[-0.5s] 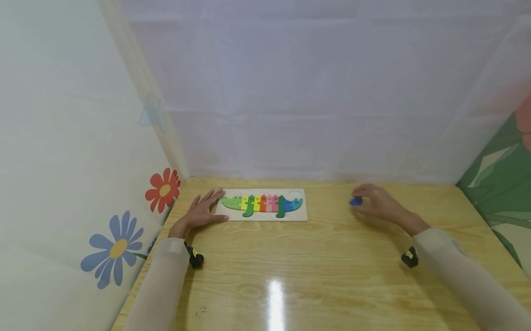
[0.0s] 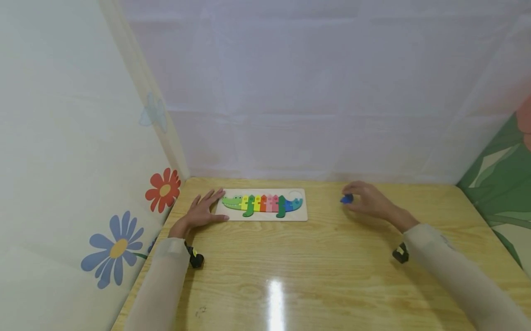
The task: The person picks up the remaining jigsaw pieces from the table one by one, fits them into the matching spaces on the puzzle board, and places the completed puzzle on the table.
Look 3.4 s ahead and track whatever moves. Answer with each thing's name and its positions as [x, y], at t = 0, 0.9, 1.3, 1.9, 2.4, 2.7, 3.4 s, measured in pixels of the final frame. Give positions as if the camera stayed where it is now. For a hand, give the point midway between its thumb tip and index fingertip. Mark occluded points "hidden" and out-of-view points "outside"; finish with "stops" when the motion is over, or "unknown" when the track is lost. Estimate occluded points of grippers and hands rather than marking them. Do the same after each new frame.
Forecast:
dark blue puzzle piece: [347, 200] [331, 197] [325, 196] [317, 194] [311, 194] [309, 194] [303, 195]
right hand: [336, 200] [320, 198] [314, 197] [306, 196] [300, 195] [297, 195] [291, 196]

